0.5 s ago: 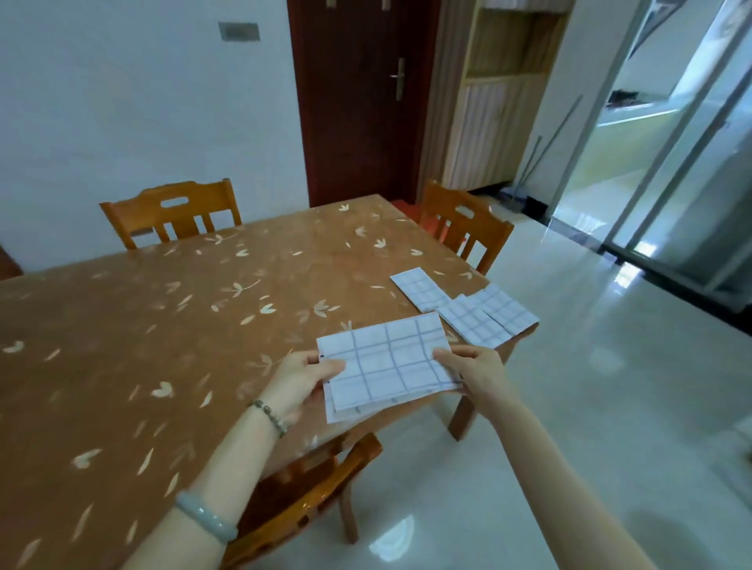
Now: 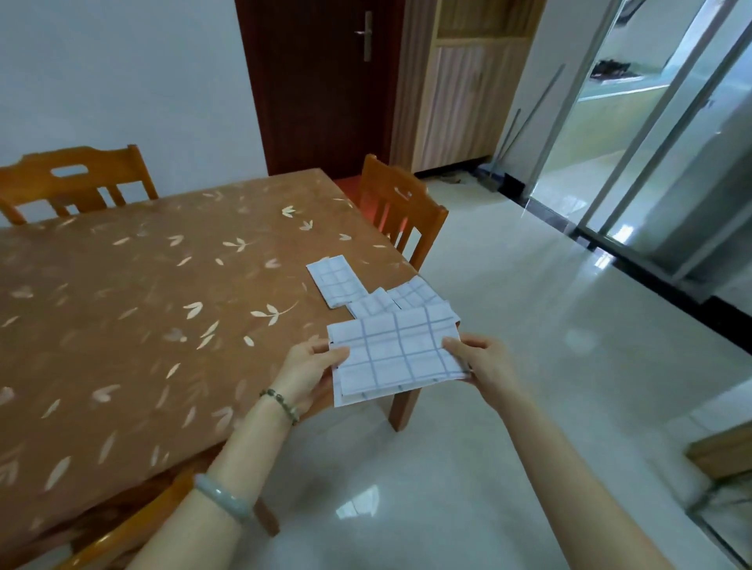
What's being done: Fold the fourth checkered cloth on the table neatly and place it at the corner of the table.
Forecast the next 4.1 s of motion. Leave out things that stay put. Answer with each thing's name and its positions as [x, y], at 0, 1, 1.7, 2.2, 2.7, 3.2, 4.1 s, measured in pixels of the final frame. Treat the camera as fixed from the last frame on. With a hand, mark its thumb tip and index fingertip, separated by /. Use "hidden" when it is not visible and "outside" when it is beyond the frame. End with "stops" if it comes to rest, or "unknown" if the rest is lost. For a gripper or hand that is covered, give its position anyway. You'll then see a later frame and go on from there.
folded white checkered cloth: [396, 353] [373, 257] [380, 259] stops
folded white checkered cloth: [336, 281] [336, 281] [336, 281] [336, 280] [336, 284] [319, 270] [341, 340]
left hand: [348, 355]/[353, 351] [352, 273]/[352, 264] [378, 281]/[371, 277] [326, 278]/[331, 282] [324, 277]/[325, 285] [311, 271]/[312, 263] [345, 329]/[330, 320]
right hand: [442, 343]/[442, 347] [397, 249]/[392, 252] [393, 260]/[393, 261] [384, 257]/[382, 256] [358, 277]/[358, 280] [337, 267]/[336, 271] [382, 316]/[384, 312]

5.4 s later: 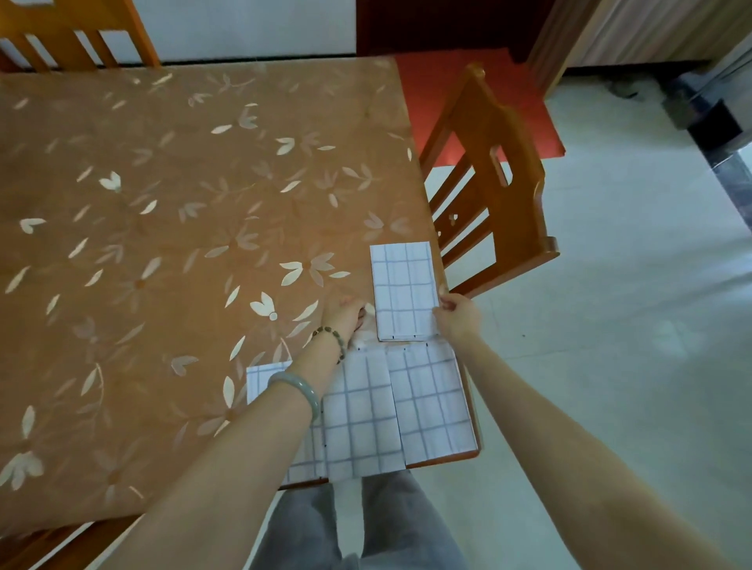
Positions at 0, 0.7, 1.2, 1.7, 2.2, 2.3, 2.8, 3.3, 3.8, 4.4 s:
folded white checkered cloth: [405, 290] [366, 284] [224, 404] [211, 434] [207, 431] [209, 431] [200, 433] stops
left hand: [363, 305]/[358, 307] [346, 295]/[356, 290] [196, 410]/[194, 416] [185, 432]/[173, 436] [251, 425]/[242, 393] [252, 423]/[242, 395] [268, 426]/[252, 387] [287, 435]/[273, 397] [285, 435]/[272, 397] [265, 435]/[250, 401]
right hand: [440, 309]/[440, 297] [391, 293]/[390, 293] [257, 407]/[275, 407] [239, 432]/[257, 433] [347, 415]/[364, 382] [347, 418]/[362, 382] [359, 403]/[377, 369] [365, 400]/[389, 363] [368, 410]/[384, 371] [366, 411]/[385, 372]

